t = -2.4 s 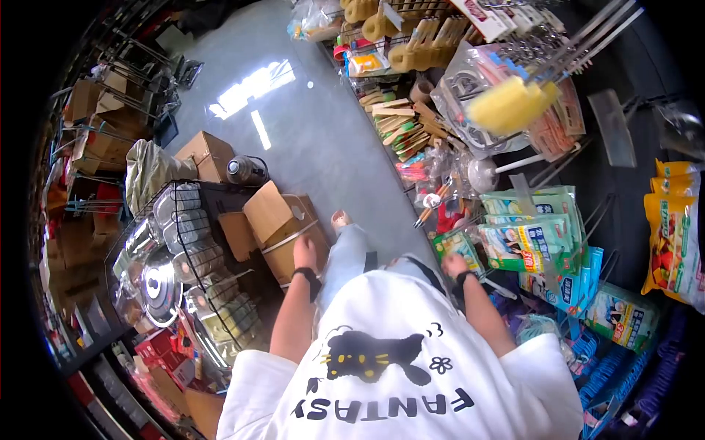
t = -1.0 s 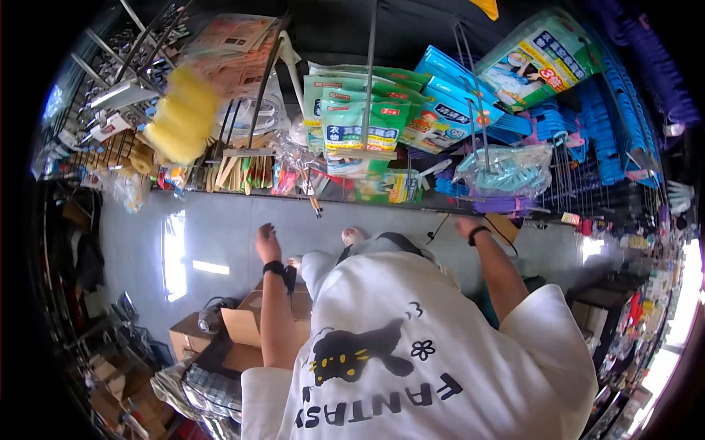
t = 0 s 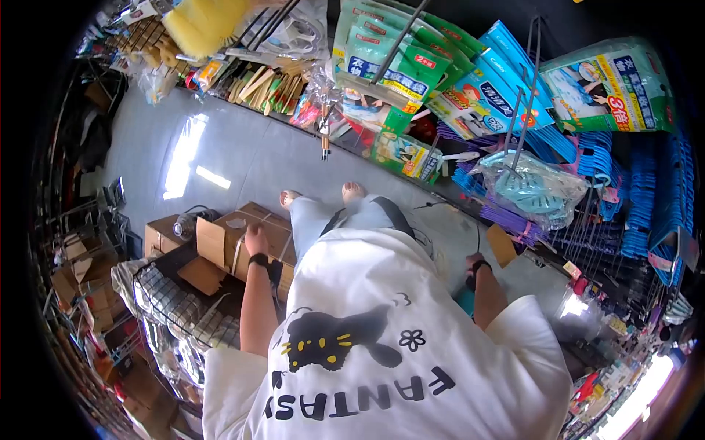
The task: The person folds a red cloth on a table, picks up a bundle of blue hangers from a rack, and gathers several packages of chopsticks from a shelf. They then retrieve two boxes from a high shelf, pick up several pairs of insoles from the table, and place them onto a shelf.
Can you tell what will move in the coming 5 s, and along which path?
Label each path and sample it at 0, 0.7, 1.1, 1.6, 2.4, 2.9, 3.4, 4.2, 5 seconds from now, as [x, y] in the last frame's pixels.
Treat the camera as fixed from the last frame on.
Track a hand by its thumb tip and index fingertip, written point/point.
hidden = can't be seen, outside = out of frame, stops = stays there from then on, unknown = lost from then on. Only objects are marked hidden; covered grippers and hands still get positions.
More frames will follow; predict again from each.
left hand: [260, 227]/[260, 224] [264, 266]/[265, 262] [266, 286]/[268, 282] [218, 278]/[220, 274] [149, 212]/[151, 211] [122, 192]/[124, 190] [111, 207]/[112, 206] [84, 138]/[86, 137] [100, 58]/[104, 58]
right hand: [467, 273]/[471, 265] [381, 180]/[377, 182] [332, 181]/[332, 183] [265, 170]/[267, 172] [154, 144]/[159, 146] [130, 125]/[134, 127] [119, 111]/[122, 113] [106, 52]/[110, 45] [130, 20]/[136, 14]

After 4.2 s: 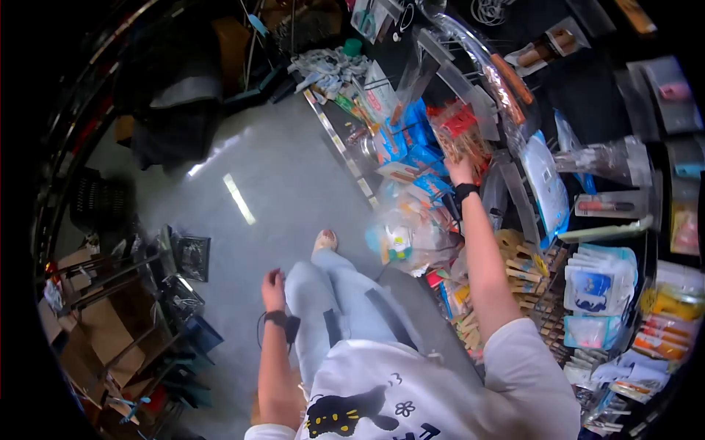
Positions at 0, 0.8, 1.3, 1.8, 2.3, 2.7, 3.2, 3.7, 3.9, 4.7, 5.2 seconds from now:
bundle of packaged wooden chopsticks: [464, 139] [465, 152] [457, 142] [452, 139] [455, 134] [458, 147] [458, 145] [452, 143] stops
left hand: [278, 274]/[279, 270] [424, 138]/[414, 134] [454, 154]/[435, 143] [455, 147]/[428, 138] [456, 133]/[430, 128] [462, 155]/[446, 135] [470, 156]/[448, 148] [428, 173]/[425, 153] [372, 204]/[377, 189] [239, 236]/[242, 235] [230, 277]/[228, 276]
right hand: [447, 158]/[458, 152] [479, 126]/[486, 127] [465, 123]/[474, 130] [450, 123]/[452, 131] [457, 141]/[453, 141] [478, 150]/[478, 144] [462, 146]/[463, 141] [466, 152]/[471, 139] [447, 148]/[451, 139] [387, 295]/[387, 293] [278, 269]/[271, 266]

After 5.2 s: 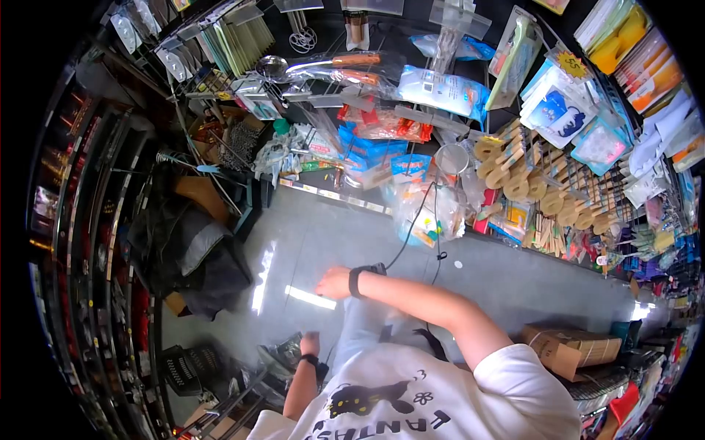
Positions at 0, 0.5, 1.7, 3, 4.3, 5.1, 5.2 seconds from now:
left hand: [316, 333]/[315, 334] [287, 305]/[290, 303] [459, 239]/[455, 241] [571, 259]/[569, 260] [645, 301]/[643, 301] [651, 292]/[650, 292] [651, 294]/[650, 294]
right hand: [326, 292]/[322, 294] [325, 216]/[323, 217] [379, 382]/[374, 386] [595, 310]/[590, 310] [636, 334]/[634, 334] [651, 331]/[651, 329] [650, 332]/[649, 331]

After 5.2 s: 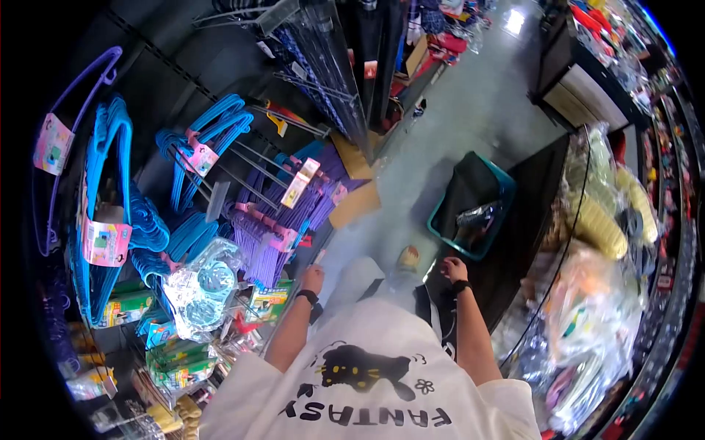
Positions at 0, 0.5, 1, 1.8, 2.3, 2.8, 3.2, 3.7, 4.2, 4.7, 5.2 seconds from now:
left hand: [320, 270]/[321, 268] [357, 191]/[357, 188] [392, 124]/[392, 120] [486, 31]/[484, 30] [499, 19]/[497, 19] outside outside outside outside outside outside
right hand: [447, 260]/[443, 258] [445, 213]/[444, 213] [455, 129]/[450, 127] [511, 98]/[508, 98] [520, 92]/[517, 93] [521, 62]/[518, 64] [515, 26]/[512, 27] [511, 14]/[509, 14] [526, 7]/[523, 8] outside outside

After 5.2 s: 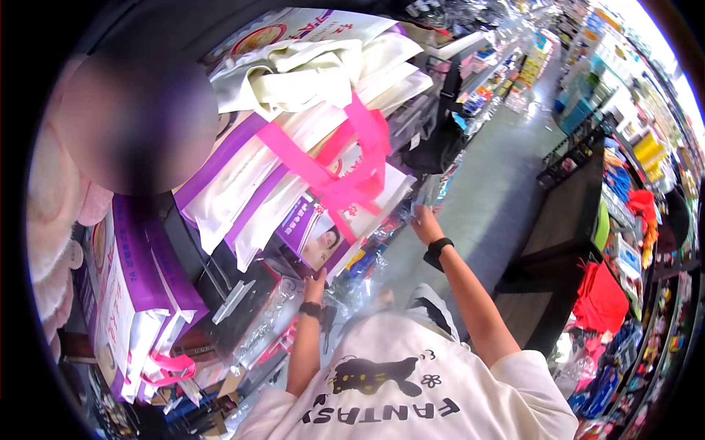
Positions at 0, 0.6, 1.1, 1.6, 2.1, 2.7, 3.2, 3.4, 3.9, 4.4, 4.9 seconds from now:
purple and white package with pink handles: [342, 220] [346, 213] [349, 205] [345, 209] [341, 209] [342, 193] stops
left hand: [324, 270]/[315, 272] [320, 259]/[313, 261] [321, 255]/[315, 261] [317, 258]/[316, 259] [316, 263]/[316, 264] [322, 289]/[311, 293] [353, 296]/[344, 297] [371, 294]/[362, 293] [399, 268]/[394, 265] [438, 213]/[434, 208] [469, 178]/[466, 182]
right hand: [410, 218]/[415, 206] [390, 179]/[393, 185] [403, 180]/[411, 187] [397, 184]/[406, 178] [399, 192]/[406, 179] [443, 216]/[441, 193] [627, 189]/[640, 182] [655, 171]/[673, 171] [670, 178]/[675, 177] [623, 72]/[636, 73] [578, 67]/[576, 57]

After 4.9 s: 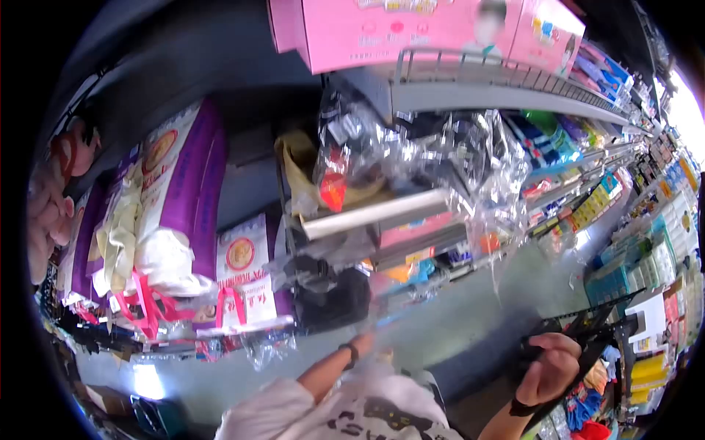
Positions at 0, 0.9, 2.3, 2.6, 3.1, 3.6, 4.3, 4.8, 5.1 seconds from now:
pink box with a woman's portrait: [402, 31] [402, 31] [402, 31] [408, 4] [405, 0] outside [412, 2] [380, 24] [380, 24]
pink box with a woman's portrait: [545, 35] [545, 35] [545, 35] [545, 35] [545, 35] [545, 35] [533, 29] [528, 61] hidden
left hand: [375, 342]/[373, 341] [433, 280]/[429, 266] outside outside/[273, 0] [365, 12]/outside outside outside [473, 319]/[476, 306] [465, 297]/[478, 284]
right hand: [535, 369]/[553, 350] [500, 299]/[495, 298] [489, 298]/[482, 299] [484, 290]/[476, 291] [499, 276]/[491, 276] [618, 93]/[618, 74] [550, 9]/outside [509, 293]/[503, 292] [505, 312]/[500, 312]

